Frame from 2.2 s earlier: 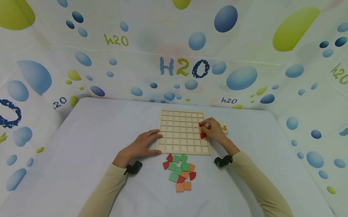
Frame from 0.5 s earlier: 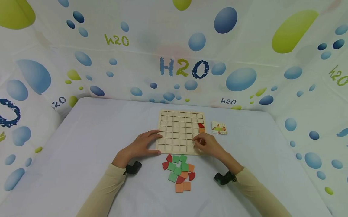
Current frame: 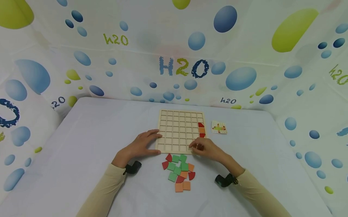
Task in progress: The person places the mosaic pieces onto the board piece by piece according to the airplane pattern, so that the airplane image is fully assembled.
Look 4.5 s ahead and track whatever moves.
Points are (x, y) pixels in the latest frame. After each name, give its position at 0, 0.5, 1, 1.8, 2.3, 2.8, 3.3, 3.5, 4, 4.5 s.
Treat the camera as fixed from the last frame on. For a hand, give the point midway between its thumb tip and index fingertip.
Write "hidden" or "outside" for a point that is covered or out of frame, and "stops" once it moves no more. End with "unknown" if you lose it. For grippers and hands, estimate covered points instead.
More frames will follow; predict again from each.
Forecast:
orange square tile: (191, 167) (191, 167) (191, 167) (191, 164) (191, 163) (192, 161) (194, 155) (195, 151) (197, 146) (197, 141)
right hand: (187, 149) (185, 159) (185, 167) (185, 166) (186, 164) (187, 162) (189, 157) (190, 152) (192, 146) (193, 142)

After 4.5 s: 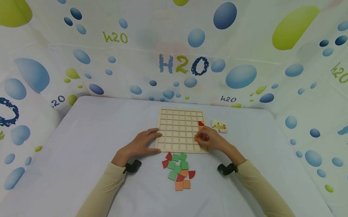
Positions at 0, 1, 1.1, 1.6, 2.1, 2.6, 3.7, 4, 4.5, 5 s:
orange square tile: (197, 139) (196, 135) (196, 135) (197, 132) stops
right hand: (193, 139) (192, 136) (192, 136) (192, 135) (190, 138) (187, 144) (181, 164) (181, 168) (181, 169) (181, 173)

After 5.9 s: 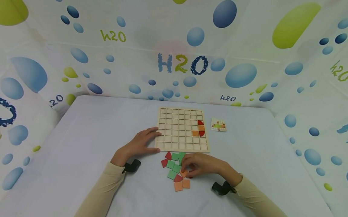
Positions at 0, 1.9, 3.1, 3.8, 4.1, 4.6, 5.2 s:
orange square tile: (184, 174) (189, 161) (195, 142) (197, 132) (197, 131) (196, 129) (196, 126)
right hand: (180, 175) (186, 162) (191, 143) (193, 134) (192, 132) (192, 130) (191, 128)

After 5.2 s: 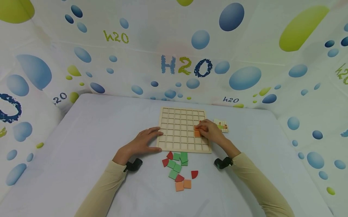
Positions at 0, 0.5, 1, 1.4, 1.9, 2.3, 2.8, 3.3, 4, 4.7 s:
green square tile: (184, 159) (184, 159) (184, 159) (184, 159) (184, 159) (184, 159) (184, 159) (184, 160) (186, 159) (189, 151)
right hand: (193, 129) (194, 129) (193, 130) (192, 132) (188, 138) (184, 144) (181, 154) (180, 163) (181, 161) (185, 152)

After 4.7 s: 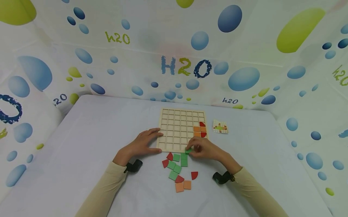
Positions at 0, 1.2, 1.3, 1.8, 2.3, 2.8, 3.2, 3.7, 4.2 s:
green square tile: (189, 151) (192, 139) (193, 139) (191, 136) stops
right hand: (185, 153) (188, 140) (188, 140) (188, 138) (186, 137) (187, 138) (186, 141) (182, 147) (177, 154)

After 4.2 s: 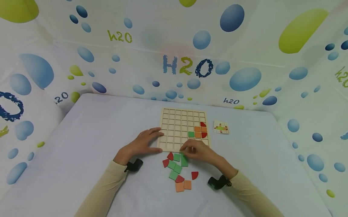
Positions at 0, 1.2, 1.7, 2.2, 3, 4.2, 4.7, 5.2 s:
green square tile: (177, 157) (178, 159) (179, 159) (180, 156) (184, 149) (191, 138) (191, 133) (191, 130)
right hand: (178, 153) (172, 162) (174, 162) (176, 158) (180, 151) (187, 139) (187, 134) (187, 131)

